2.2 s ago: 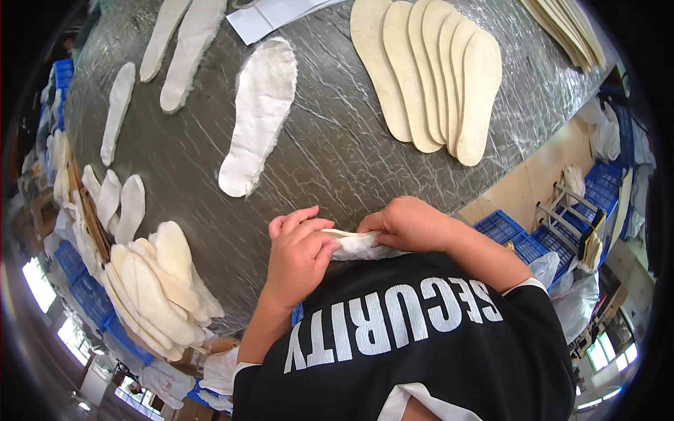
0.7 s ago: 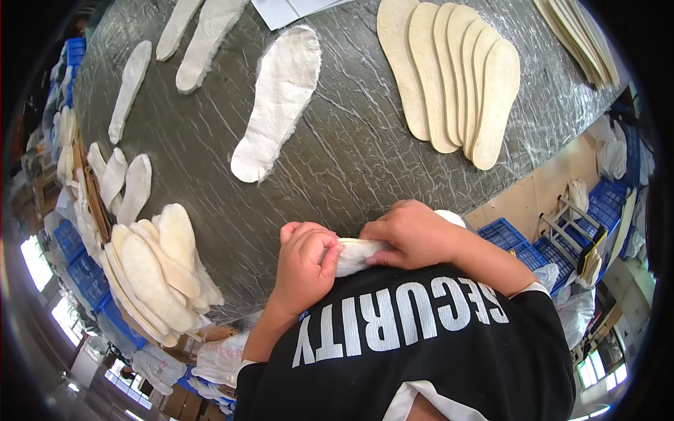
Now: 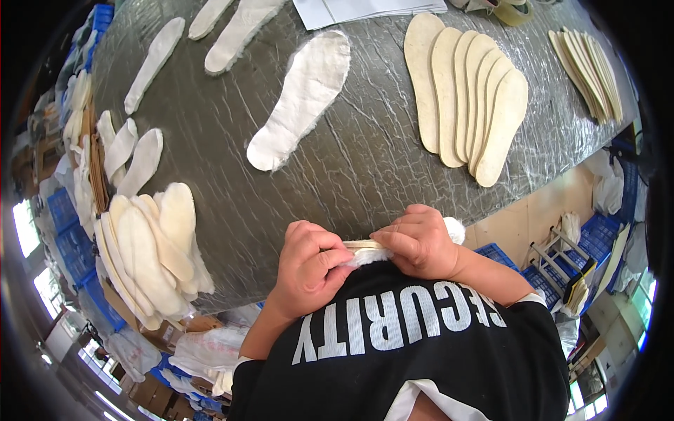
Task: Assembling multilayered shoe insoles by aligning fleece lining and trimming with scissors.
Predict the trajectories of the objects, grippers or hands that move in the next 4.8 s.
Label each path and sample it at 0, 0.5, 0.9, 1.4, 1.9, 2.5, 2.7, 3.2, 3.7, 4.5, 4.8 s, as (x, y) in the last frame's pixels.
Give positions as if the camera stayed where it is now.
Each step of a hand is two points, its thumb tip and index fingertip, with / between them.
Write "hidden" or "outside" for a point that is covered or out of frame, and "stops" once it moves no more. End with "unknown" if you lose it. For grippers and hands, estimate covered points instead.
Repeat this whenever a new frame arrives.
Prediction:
fleece-lined felt insole: (365, 253) (375, 261) (386, 275) (414, 218) (354, 223) (359, 233) (354, 239) (357, 243) (360, 218) (213, 132) (101, 117)
left hand: (357, 268)/(347, 254) (362, 264)/(357, 263) (368, 262)/(366, 265) (368, 260)/(353, 228) (296, 249)/(278, 237) (315, 247)/(289, 230) (315, 255)/(301, 252) (332, 261)/(324, 249) (378, 252)/(358, 202) (199, 162)/(194, 154) (82, 138)/(77, 131)
right hand: (392, 252)/(376, 239) (393, 263)/(382, 250) (400, 277)/(394, 265) (386, 271)/(382, 256) (381, 227)/(370, 193) (368, 247)/(367, 215) (367, 247)/(366, 220) (369, 246)/(369, 237) (357, 240)/(351, 191) (410, 207)/(406, 187) (415, 212)/(411, 193)

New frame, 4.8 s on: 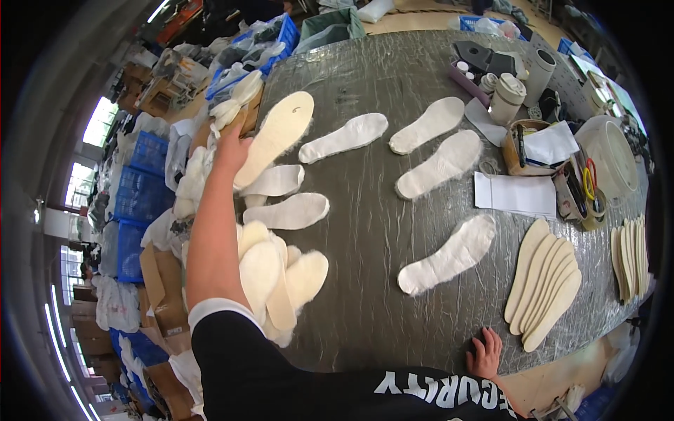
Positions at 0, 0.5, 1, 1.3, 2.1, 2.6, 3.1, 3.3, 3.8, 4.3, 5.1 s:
fleece-lined felt insole: (274, 137) (287, 134) stops
white fleece lining: (274, 181) (272, 169) (393, 258) (458, 327) (459, 327) (427, 358) (456, 338) (463, 345) (455, 345) stops
beige felt insole: (553, 309) (553, 309) (553, 309) (553, 309) (553, 309) (553, 309) (553, 309) (553, 309) (553, 309) (570, 305) (498, 342)
left hand: (254, 140)/(250, 128) (267, 163)/(267, 167) (388, 308)/(385, 306) (477, 365)/(476, 363) (473, 344)/(478, 339) (440, 258)/(434, 252) (429, 304)/(437, 298) (416, 329)/(428, 319) (400, 333)/(410, 325) (521, 323)/(525, 318) (476, 382)/(471, 345)
right hand: (468, 357)/(473, 342) (470, 360)/(475, 345) (462, 353)/(470, 337) (480, 374)/(486, 346) (473, 352)/(479, 339) (449, 396)/(448, 395) (482, 357)/(489, 350) (488, 358)/(497, 348) (520, 347)/(533, 339) (582, 315)/(579, 316) (502, 358)/(505, 345)

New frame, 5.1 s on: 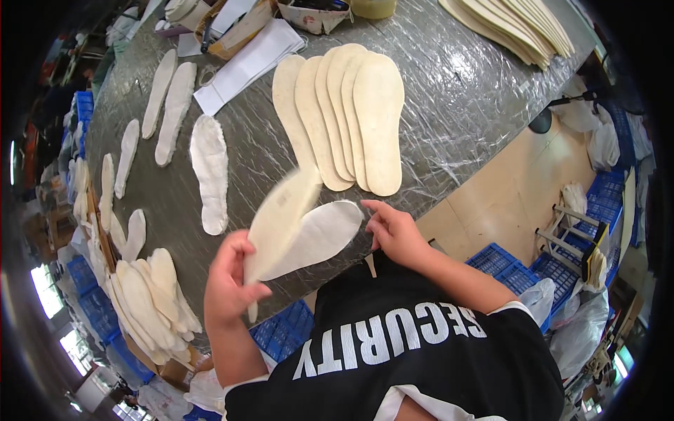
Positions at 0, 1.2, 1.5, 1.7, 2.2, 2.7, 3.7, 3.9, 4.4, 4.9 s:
beige felt insole: (279, 226) (314, 248) (314, 248) (314, 247) (314, 246) (316, 244) (301, 236) (301, 236) (297, 235) (285, 246)
left hand: (270, 290)/(255, 248) (303, 284)/(291, 258) (305, 283)/(291, 257) (303, 283)/(291, 255) (303, 282)/(290, 253) (300, 279)/(291, 250) (302, 253)/(292, 246) (300, 249)/(293, 245) (301, 246)/(294, 239) (268, 270)/(261, 266)

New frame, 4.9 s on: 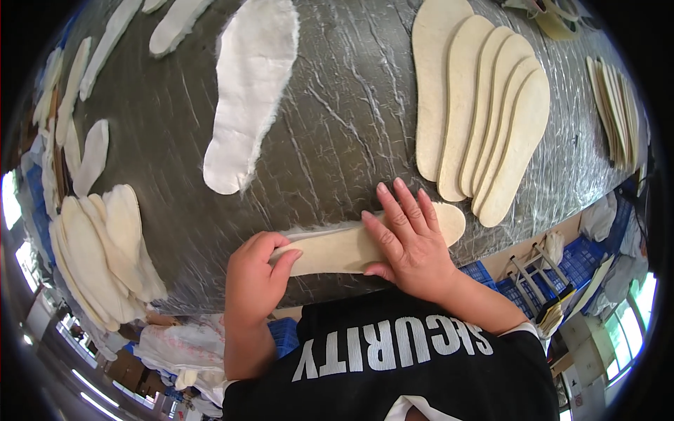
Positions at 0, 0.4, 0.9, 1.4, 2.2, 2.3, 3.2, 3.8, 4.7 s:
white fleece lining: (326, 228) (326, 228) (330, 228) (332, 217) (329, 218) (326, 218) (345, 253) (357, 277) hidden
beige felt insole: (353, 247) (370, 242) (318, 267) (321, 261) (316, 262) (318, 261) (328, 259) (352, 280) (357, 213)
left hand: (297, 258)/(285, 249) (264, 247)/(270, 241) (294, 240)/(298, 244) (298, 243)/(303, 249) (294, 249)/(294, 253) (291, 249)/(291, 252) (266, 243)/(252, 220) (335, 289)/(327, 278) (333, 225)/(307, 189)
right hand: (369, 272)/(366, 214) (327, 254)/(311, 238) (331, 250)/(329, 242) (331, 239)/(332, 229) (327, 232)/(327, 225) (327, 233)/(328, 225) (367, 290)/(318, 227) (361, 283)/(352, 279) (334, 220)/(322, 175)

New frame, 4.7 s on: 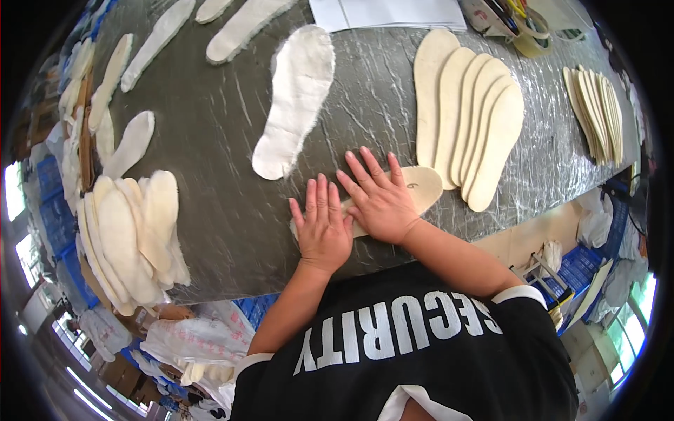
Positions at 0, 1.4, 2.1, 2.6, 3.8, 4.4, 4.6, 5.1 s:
white fleece lining: (131, 144) (146, 100) (290, 212) (361, 220) stops
beige felt insole: (369, 205) (174, 220) stops
beige felt insole: (497, 145) (497, 145) (497, 145) (546, 149) (372, 229) stops
left hand: (347, 217)/(329, 185) (130, 116)/(130, 119) (329, 243)/(326, 238) (451, 195)/(463, 180) (347, 265)/(355, 225) (350, 265)/(356, 222) (351, 264)/(357, 222) (351, 263)/(360, 219)
right hand: (349, 211)/(341, 174) (386, 199)/(383, 193) (450, 197)/(466, 186) (562, 164)/(558, 169) (430, 228)/(412, 198) stops

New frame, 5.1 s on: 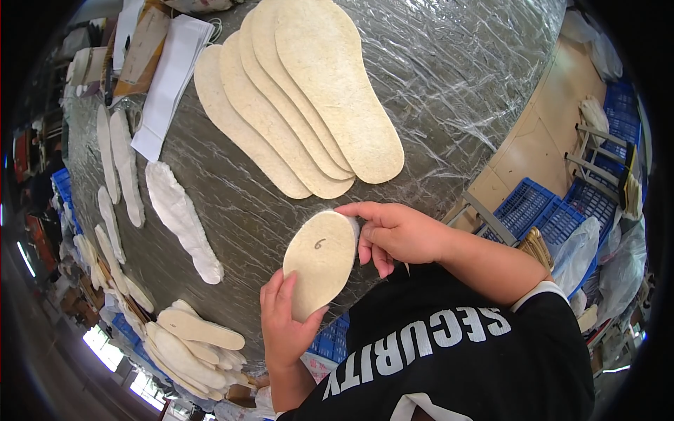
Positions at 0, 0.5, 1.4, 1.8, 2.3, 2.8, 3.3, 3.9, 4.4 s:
white fleece lining: (355, 234) (355, 234) (355, 234) (355, 234) (355, 234) (355, 231) (353, 221) (353, 220) (365, 237)
beige felt insole: (318, 269) (313, 278) (279, 292) (282, 287) (239, 327) (239, 340) (245, 337) (238, 342) (237, 342)
left hand: (322, 310)/(293, 276) (330, 307)/(302, 272) (295, 295)/(290, 294) (293, 294)/(287, 287) (281, 305)/(281, 299) (288, 306)/(292, 307) (285, 306)/(288, 306) (280, 311)/(285, 308) (288, 316)/(290, 309)

